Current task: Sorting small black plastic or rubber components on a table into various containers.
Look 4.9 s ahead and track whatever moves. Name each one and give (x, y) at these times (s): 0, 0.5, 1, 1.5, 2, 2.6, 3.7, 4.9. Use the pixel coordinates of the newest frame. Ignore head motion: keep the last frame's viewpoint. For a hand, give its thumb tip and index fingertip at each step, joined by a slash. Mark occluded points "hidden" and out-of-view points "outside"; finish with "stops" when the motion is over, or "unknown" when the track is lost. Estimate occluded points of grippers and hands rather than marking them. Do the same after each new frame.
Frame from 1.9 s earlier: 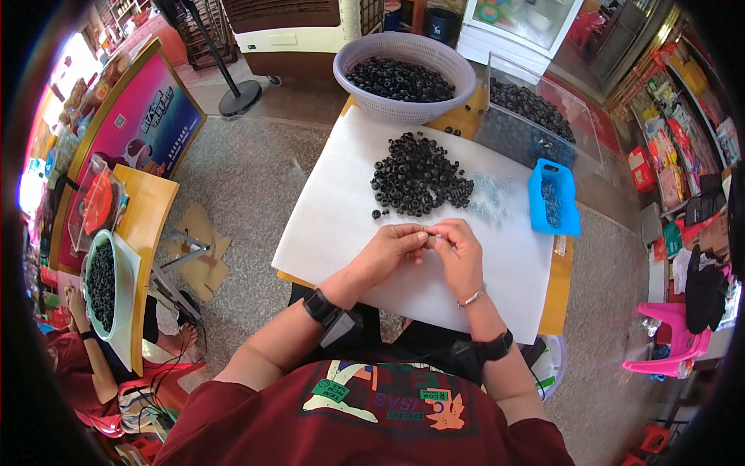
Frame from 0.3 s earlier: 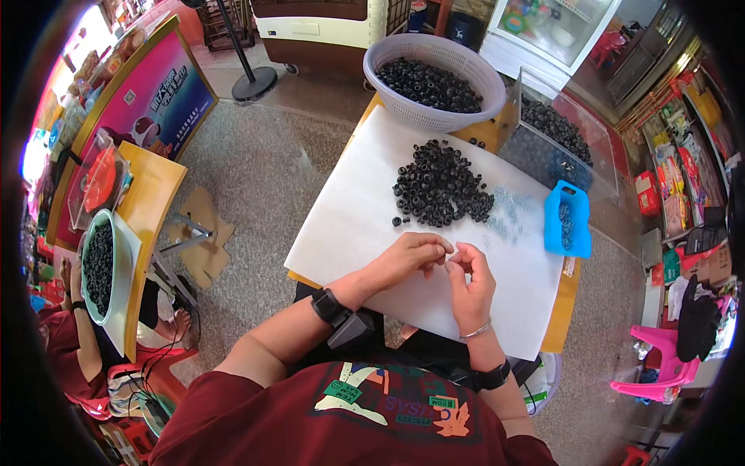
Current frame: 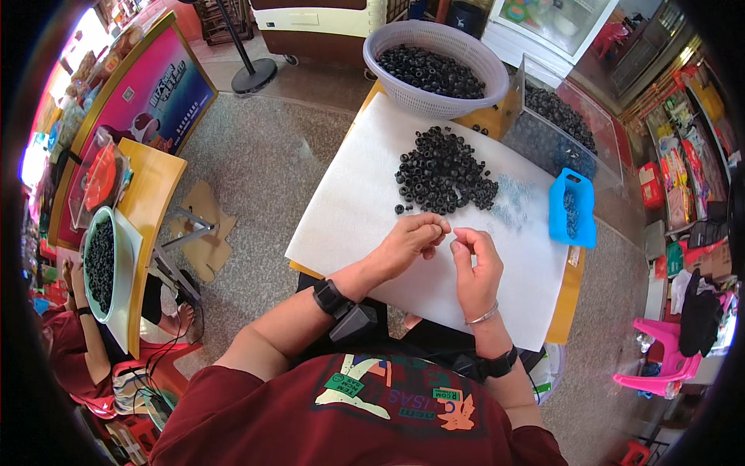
black plastic wheel: (446, 231) (469, 214) hidden hidden hidden hidden hidden hidden
black plastic wheel: hidden hidden hidden (461, 206) (451, 224) (448, 236) (452, 233) (451, 240)
left hand: (439, 226)/(447, 234) (451, 227)/(462, 223) (443, 232)/(450, 233) (446, 237)/(453, 236) (444, 226)/(451, 222) (444, 234)/(454, 234) (447, 232)/(455, 230) (448, 240)/(456, 241)
right hand: (459, 246)/(457, 231) (477, 223)/(480, 213) (553, 146)/(556, 133) (464, 211)/(464, 202) (454, 231)/(455, 218) (456, 242)/(456, 234) (457, 241)/(461, 236) (485, 219)/(489, 213)

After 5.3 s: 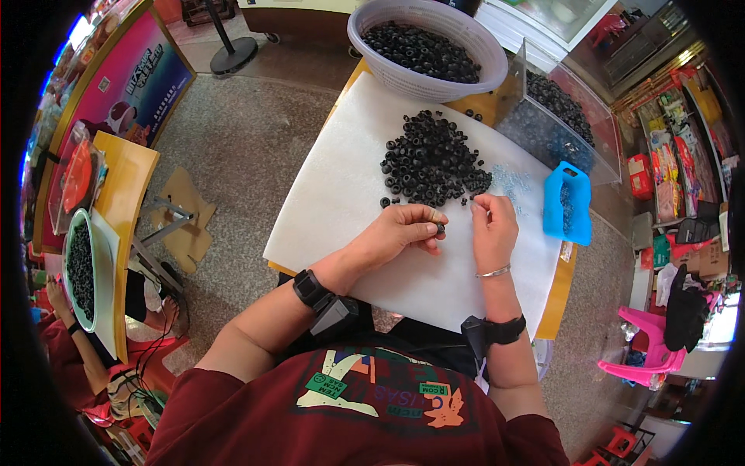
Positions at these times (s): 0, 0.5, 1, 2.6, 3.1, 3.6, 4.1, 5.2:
left hand: (435, 226)/(445, 224) (437, 230)/(445, 227) (433, 221)/(443, 217) (441, 237)/(448, 239) (434, 224)/(442, 226) stops
right hand: (475, 209)/(477, 201) (467, 205)/(470, 198) (444, 230)/(446, 220) (444, 245)/(445, 237) (442, 242)/(446, 228) (555, 147)/(561, 141) (484, 180)/(486, 175) (475, 235)/(479, 230)

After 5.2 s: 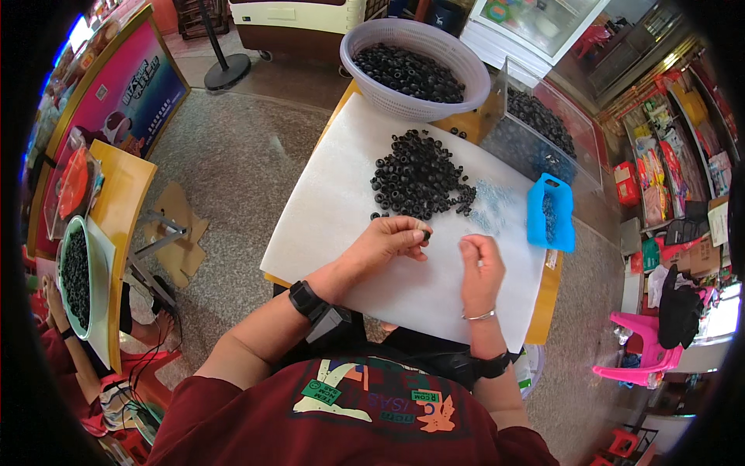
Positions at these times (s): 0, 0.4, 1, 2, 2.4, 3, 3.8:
left hand: (422, 235)/(431, 235) (413, 222)/(425, 225) (422, 235)/(430, 238) stops
right hand: (462, 246)/(465, 241) (469, 237)/(471, 230) (433, 243)/(436, 237) (444, 214)/(444, 206) (451, 233)/(449, 226) (441, 243)/(439, 233) (438, 251)/(434, 239)

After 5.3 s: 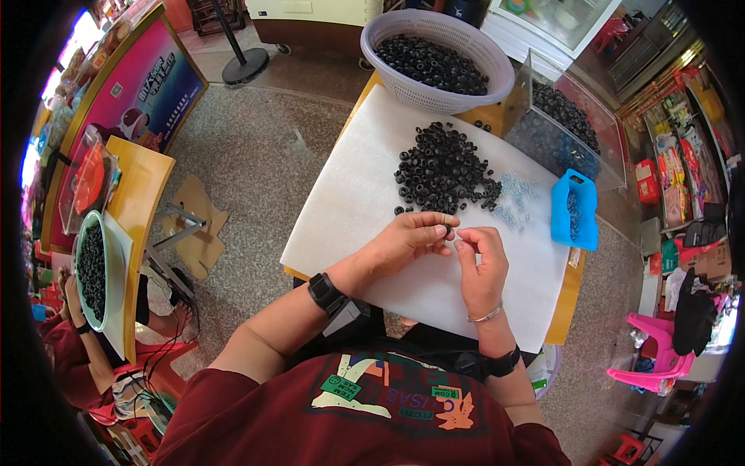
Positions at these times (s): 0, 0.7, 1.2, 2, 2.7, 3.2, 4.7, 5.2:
black plastic wheel: (448, 231) (465, 227) hidden hidden hidden hidden hidden hidden
black plastic wheel: hidden hidden hidden (463, 206) (450, 230) (449, 241) (449, 231) (451, 234)
left hand: (445, 227)/(457, 224) (450, 239)/(459, 220) (450, 241)/(457, 237) (442, 227)/(452, 222) (448, 235)/(451, 231) (445, 237)/(448, 235) (443, 230)/(449, 225) (448, 233)/(454, 233)
right hand: (461, 245)/(462, 237) (464, 237)/(466, 221) (566, 125)/(570, 115) (465, 215)/(466, 204) (462, 233)/(462, 225) (458, 239)/(459, 234) (511, 233)/(514, 227) (456, 241)/(459, 233)

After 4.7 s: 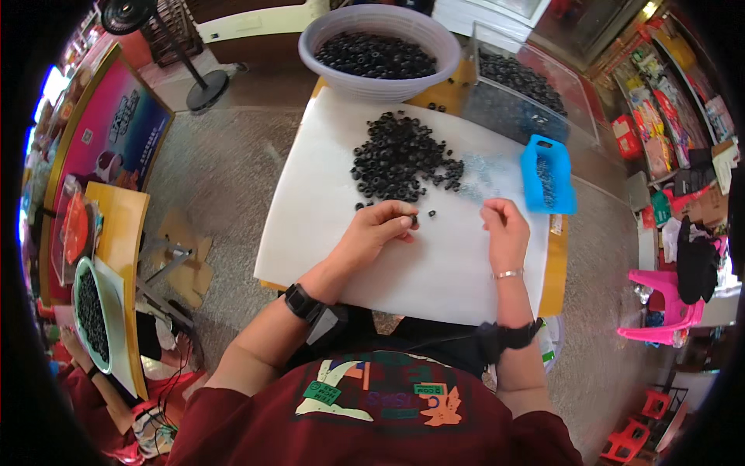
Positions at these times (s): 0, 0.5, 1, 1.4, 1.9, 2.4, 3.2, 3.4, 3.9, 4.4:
right hand: (482, 211)/(484, 204) (421, 228)/(423, 220) (452, 217)/(453, 203) (435, 217)/(434, 208) (422, 216)/(421, 208) (424, 217)/(425, 211) (417, 222)/(422, 217) (412, 231)/(418, 227) (417, 229)/(417, 223) (418, 224)/(413, 211)

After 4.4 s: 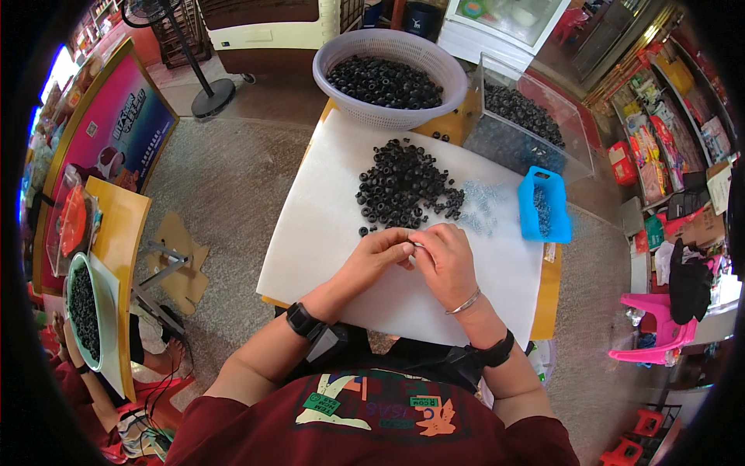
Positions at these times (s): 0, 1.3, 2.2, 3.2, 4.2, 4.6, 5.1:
right hand: (420, 249)/(417, 237) (428, 196)/(429, 189) (424, 235)/(417, 234) (463, 225)/(464, 217) (465, 237)/(466, 231) (467, 243)/(467, 238) (430, 250)/(428, 243)

